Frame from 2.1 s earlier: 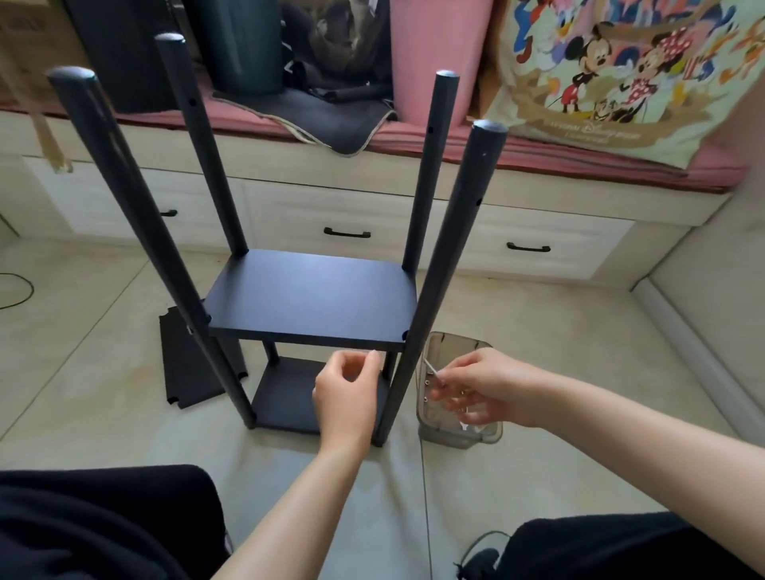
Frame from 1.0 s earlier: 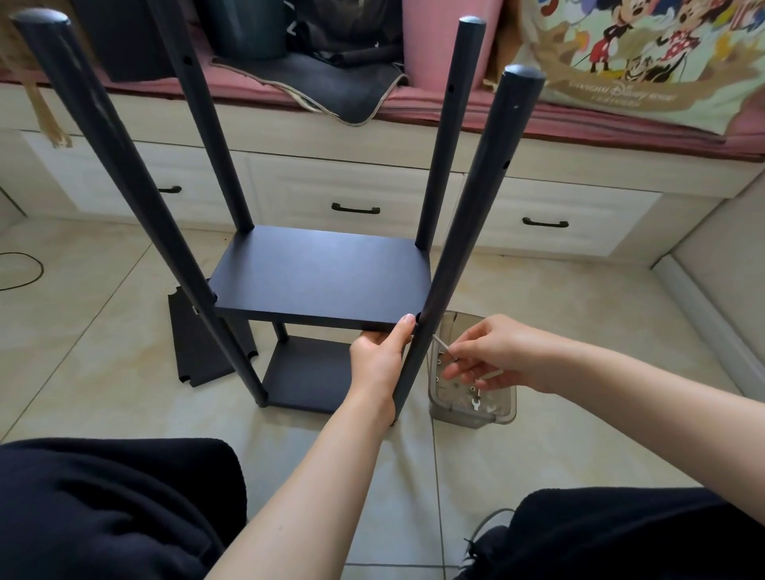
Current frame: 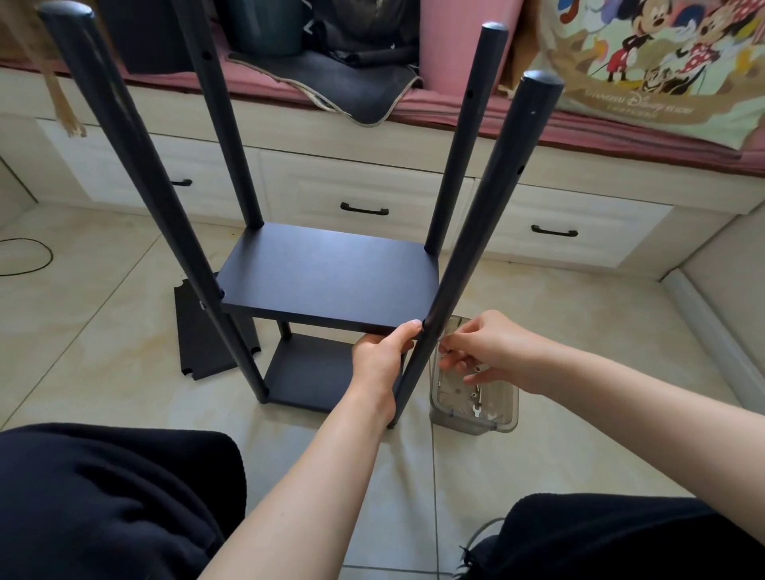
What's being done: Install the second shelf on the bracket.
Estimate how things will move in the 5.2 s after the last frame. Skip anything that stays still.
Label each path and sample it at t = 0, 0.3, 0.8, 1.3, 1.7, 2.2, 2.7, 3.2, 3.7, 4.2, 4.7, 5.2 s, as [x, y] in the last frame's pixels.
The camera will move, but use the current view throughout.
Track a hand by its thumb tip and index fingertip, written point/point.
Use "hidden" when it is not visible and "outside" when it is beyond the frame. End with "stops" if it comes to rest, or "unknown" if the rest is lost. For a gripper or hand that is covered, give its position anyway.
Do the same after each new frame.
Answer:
right hand: [440, 340]/[440, 356] [439, 335]/[437, 350] [442, 351]/[441, 351] [440, 351]/[442, 352] [441, 354]/[442, 349] [441, 346]/[448, 360] [442, 345]/[455, 367] [441, 345]/[451, 359] [443, 343]/[455, 364] [445, 342]/[454, 359] [437, 338]/[446, 345] [437, 340]/[449, 359]

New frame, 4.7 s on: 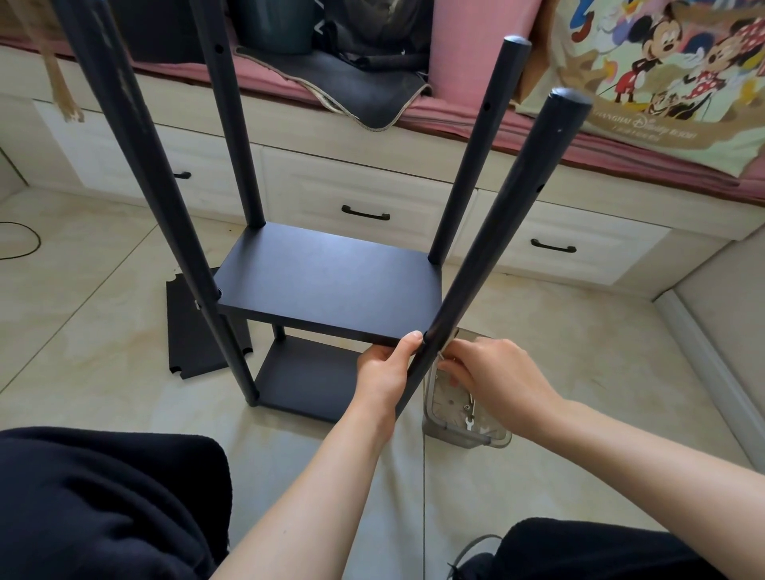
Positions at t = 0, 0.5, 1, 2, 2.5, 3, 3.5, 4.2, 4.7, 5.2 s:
left hand: [418, 332]/[424, 344] [423, 331]/[427, 347] [421, 332]/[427, 345] [422, 360]/[410, 327] [435, 364]/[416, 313] [425, 366]/[406, 313] [430, 358]/[407, 315] [434, 355]/[414, 324] [438, 352]/[408, 302] [432, 346]/[406, 319]
right hand: [439, 351]/[446, 359] [438, 353]/[449, 373] [434, 347]/[434, 358] [440, 350]/[419, 303] [462, 329]/[440, 292] [438, 366]/[428, 322] [434, 357]/[430, 317] [427, 322]/[422, 334] [426, 319]/[420, 338] [495, 386]/[489, 392]

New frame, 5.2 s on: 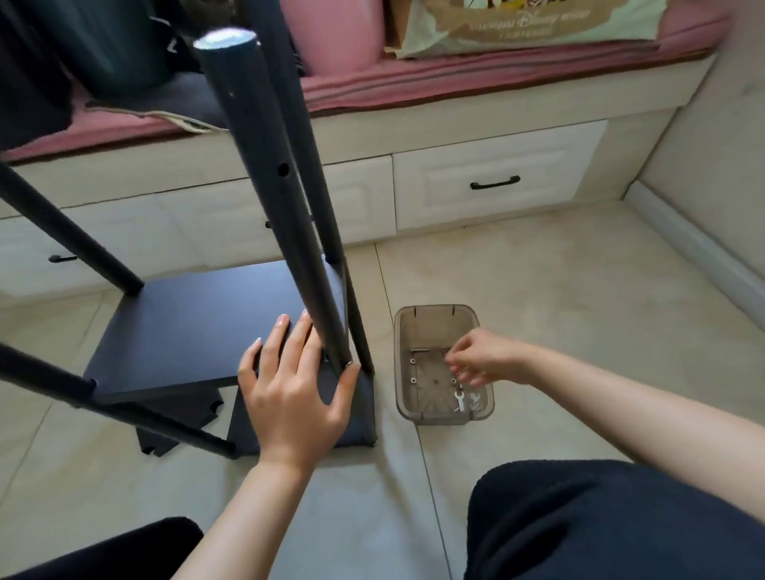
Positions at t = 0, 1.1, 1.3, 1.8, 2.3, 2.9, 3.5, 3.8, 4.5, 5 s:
black metal shelf rack: [215, 331] [258, 317] [251, 316] [219, 323] [137, 315] [25, 332] outside [5, 383] [40, 396] [35, 393]
small silver nut: hidden [414, 376] [408, 364] hidden hidden hidden hidden hidden hidden [165, 317]
left hand: [345, 356]/[316, 333] [349, 351]/[320, 320] [351, 349]/[326, 318] [351, 354]/[321, 324] [263, 330]/[246, 283] [98, 317]/[106, 285] outside outside [27, 412]/[56, 400] [15, 413]/[53, 404]
right hand: [452, 361]/[451, 367] [417, 375]/[416, 371] [409, 364]/[409, 364] [349, 351]/[349, 364] [291, 334]/[296, 347] [231, 339]/[243, 352] [183, 311]/[193, 313] [169, 304]/[182, 304] [159, 321]/[171, 318] [156, 322]/[169, 318]

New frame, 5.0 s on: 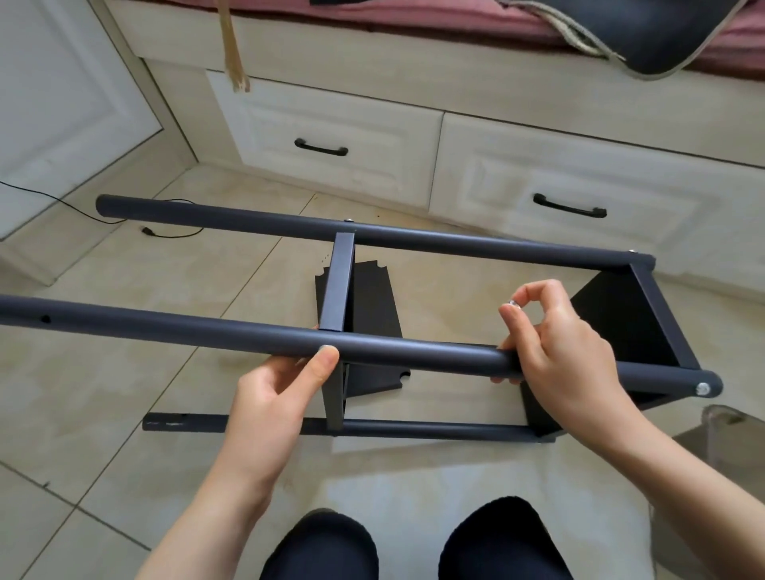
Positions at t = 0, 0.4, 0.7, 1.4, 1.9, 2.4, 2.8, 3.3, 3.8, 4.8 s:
black metal shelf rack: [337, 329] [335, 331] [335, 327] [343, 349] [338, 348] [341, 350] [340, 369] stops
silver bolt: hidden [317, 359] [323, 351] [339, 405] [340, 405] [338, 431] [336, 463] stops
small silver nut: [512, 304] [505, 318] [507, 312] hidden hidden hidden hidden [358, 411] hidden hidden
left hand: [329, 355]/[333, 341] [326, 361]/[245, 372] [336, 361]/[308, 332] [348, 407]/[340, 403] [355, 422]/[360, 323] [350, 438]/[354, 355] [346, 470]/[348, 384] stops
right hand: [502, 307]/[509, 305] [492, 323]/[503, 320] [496, 316]/[504, 316] [337, 305]/[350, 314] [361, 293]/[363, 320] [367, 349]/[361, 357] [363, 387]/[359, 390] [355, 403]/[354, 393] [342, 414]/[342, 419] [334, 422]/[347, 438]

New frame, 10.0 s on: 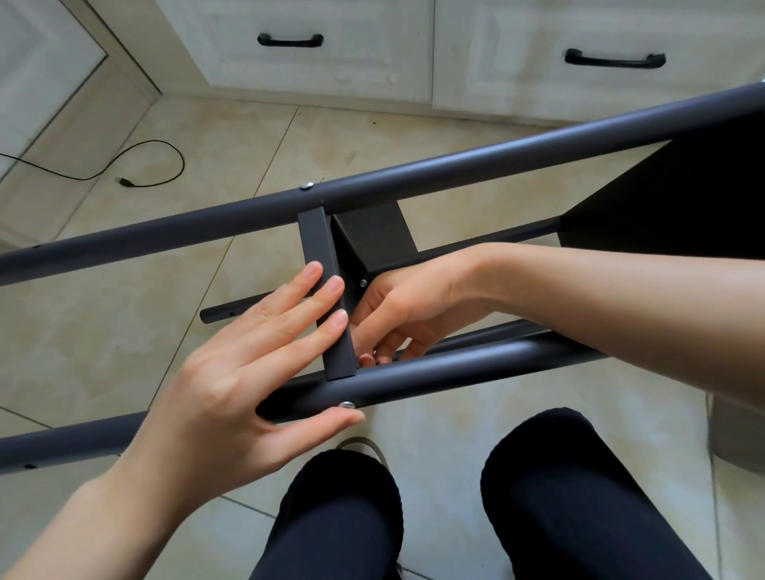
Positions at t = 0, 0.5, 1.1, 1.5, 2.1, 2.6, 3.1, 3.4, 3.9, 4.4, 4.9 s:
black metal shelf rack: [335, 294] [335, 292] [334, 293] [334, 293] [335, 294] [331, 298] [333, 316] [335, 311] [330, 336] [333, 354] [383, 308]
silver bolt: [347, 404] [346, 404] [345, 404] [347, 404] [347, 400] [357, 393] [356, 389] [355, 386] [347, 358] hidden hidden
left hand: [359, 398]/[339, 310] [362, 400]/[338, 309] [361, 402]/[339, 308] [361, 403]/[340, 310] [359, 402]/[342, 307] [362, 408]/[338, 313] [221, 436]/[232, 441] [217, 398]/[215, 385] [194, 378]/[203, 357] [159, 357]/[151, 328] unknown
right hand: [351, 355]/[362, 366] [349, 352]/[361, 364] [344, 353]/[361, 366] [347, 353]/[364, 364] [348, 352]/[357, 368] [365, 350]/[364, 362] [374, 381]/[360, 357] [370, 380]/[363, 353] [365, 353]/[356, 337] [359, 351]/[368, 292] [568, 177]/[520, 219]

